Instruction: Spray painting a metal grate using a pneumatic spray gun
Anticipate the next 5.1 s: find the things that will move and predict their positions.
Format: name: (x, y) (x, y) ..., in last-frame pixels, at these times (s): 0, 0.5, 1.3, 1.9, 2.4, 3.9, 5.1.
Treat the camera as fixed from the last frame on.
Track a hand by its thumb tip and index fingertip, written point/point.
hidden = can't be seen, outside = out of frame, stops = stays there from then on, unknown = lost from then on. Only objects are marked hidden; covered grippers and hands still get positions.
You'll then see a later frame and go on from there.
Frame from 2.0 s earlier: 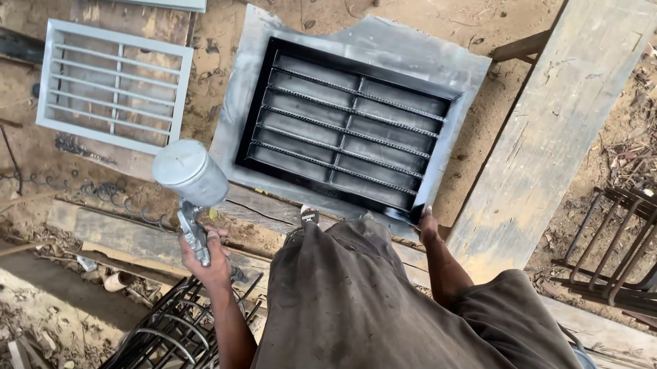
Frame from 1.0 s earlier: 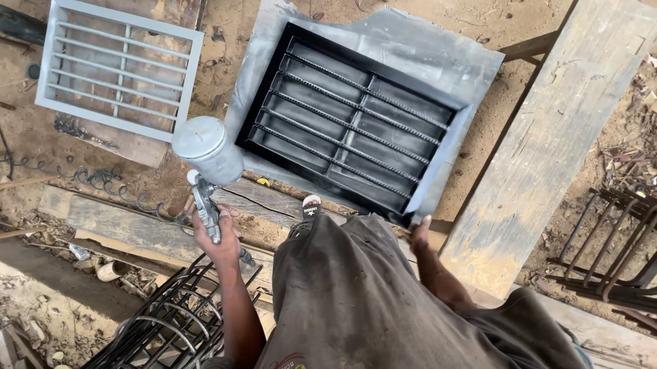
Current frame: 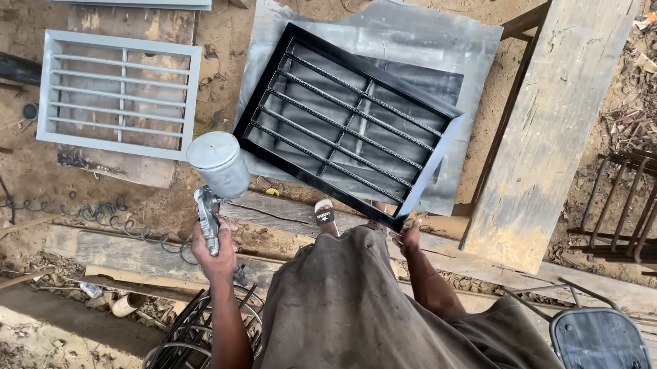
silver spray gun with paint cup: (214, 192) (207, 187) (191, 224) (163, 204) (133, 207) (205, 163) (231, 210)
black metal grate: (347, 125) (341, 129) (330, 117) (227, 72) (229, 69) (312, 75) (366, 126)
left hand: (223, 229)/(218, 225) (222, 220)/(219, 221) (220, 246)/(209, 244) (181, 229)/(177, 227) (149, 230)/(147, 231) (198, 193)/(198, 186) (227, 244)/(223, 239)
right hand: (420, 219)/(398, 223) (420, 216)/(411, 223) (414, 153)/(419, 150) (269, 149)/(270, 139) (257, 142)/(269, 139) (403, 201)/(412, 200) (432, 202)/(420, 216)

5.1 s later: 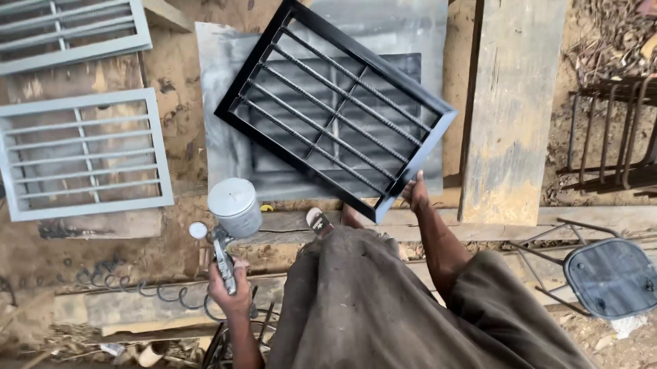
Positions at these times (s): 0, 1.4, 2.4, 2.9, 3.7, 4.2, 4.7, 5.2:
silver spray gun with paint cup: (229, 232) (316, 241) (292, 196) (296, 208) (305, 232) (311, 230) (331, 245) (320, 248)
black metal grate: (337, 110) (273, 225) stops
left hand: (235, 266)/(229, 262) (319, 275)/(303, 267) (308, 221)/(291, 218) (316, 227)/(301, 228) (325, 250)/(310, 253) (334, 246)/(315, 248) (352, 265)/(332, 268) (342, 266)/(324, 270)
right hand: (421, 170)/(413, 186) (351, 225)/(355, 215) (422, 217)/(416, 206) (411, 204)/(412, 203) (405, 199)/(409, 198) (422, 201)/(421, 200) (414, 202)/(410, 196) (419, 201)/(418, 194)

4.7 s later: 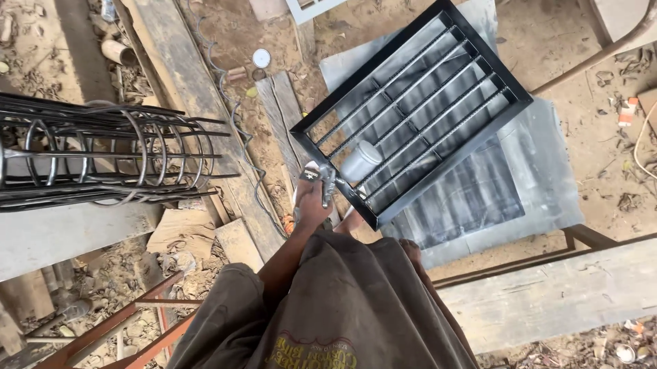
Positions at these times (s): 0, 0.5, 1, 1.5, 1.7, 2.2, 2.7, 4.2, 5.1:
silver spray gun with paint cup: (345, 174) (344, 164) (349, 178) (358, 170) (355, 172) (346, 177) (366, 154) (293, 114) (386, 167)
left hand: (331, 200)/(322, 181) (331, 192)/(322, 175) (335, 201)/(328, 185) (343, 193)/(336, 178) (341, 195)/(334, 181) (332, 200)/(324, 183) (349, 176)/(344, 160) (297, 151)/(300, 154) (344, 205)/(344, 207)
right hand: (395, 243)/(398, 237) (398, 248)/(402, 245) (401, 243)/(403, 241) (406, 243)/(405, 244) (407, 243)/(405, 243) (410, 236)/(409, 237) (410, 243)/(409, 244) (298, 182)/(298, 188) (299, 191)/(308, 187)

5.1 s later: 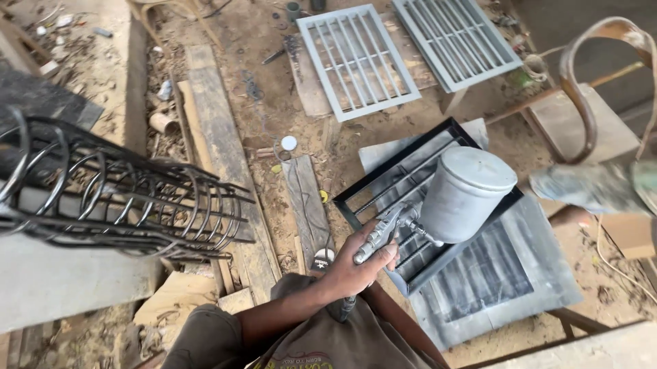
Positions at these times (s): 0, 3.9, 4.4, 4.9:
silver spray gun with paint cup: (429, 215) hidden hidden outside

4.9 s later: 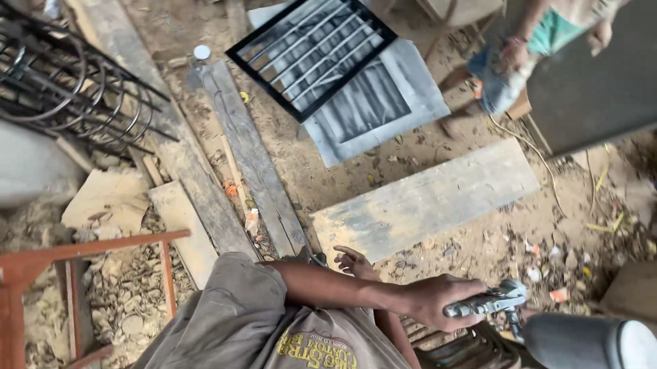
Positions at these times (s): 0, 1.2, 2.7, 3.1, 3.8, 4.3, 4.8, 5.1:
silver spray gun with paint cup: (534, 323) (530, 270) (489, 235) (490, 237) (484, 238) stops
left hand: (475, 320)/(485, 305) (487, 282)/(487, 280) (451, 252)/(452, 249) (454, 255)/(454, 250) (441, 255)/(445, 248) (445, 255)/(446, 248) (443, 255)/(443, 249) (441, 259)/(441, 250)
right hand: (416, 350)/(410, 339) (432, 292)/(424, 285) (395, 273)/(396, 264) (394, 273)/(394, 268) (391, 270)/(393, 261) (390, 269)/(390, 260) stops

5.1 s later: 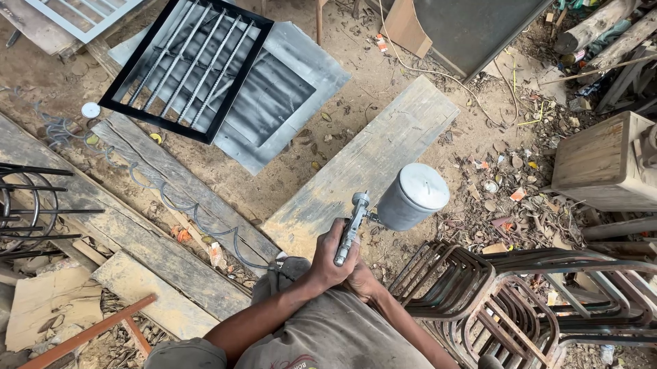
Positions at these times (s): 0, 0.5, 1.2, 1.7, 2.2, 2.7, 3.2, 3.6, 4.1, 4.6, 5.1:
silver spray gun with paint cup: (382, 214) (377, 215) (352, 247) (266, 227) (261, 201) (254, 221) (263, 204) (268, 185) (260, 167) (263, 146) (267, 136)
left hand: (357, 244)/(354, 236) (351, 246)/(350, 236) (334, 284)/(329, 269) (255, 252)/(245, 237) (248, 221)/(243, 210) (240, 238)/(235, 227) (248, 220)/(245, 208) (255, 200)/(251, 191) (247, 182)/(244, 174) (256, 159)/(252, 152) (262, 150)/(257, 143)
right hand: (329, 269)/(325, 262) (328, 270)/(323, 263) (312, 308)/(305, 303) (279, 267)/(274, 265) (269, 232)/(265, 232) (264, 227)/(259, 228) (277, 227)/(274, 226) (265, 225)/(262, 225) (230, 205)/(225, 210) (240, 190)/(231, 200) (248, 185)/(238, 195)

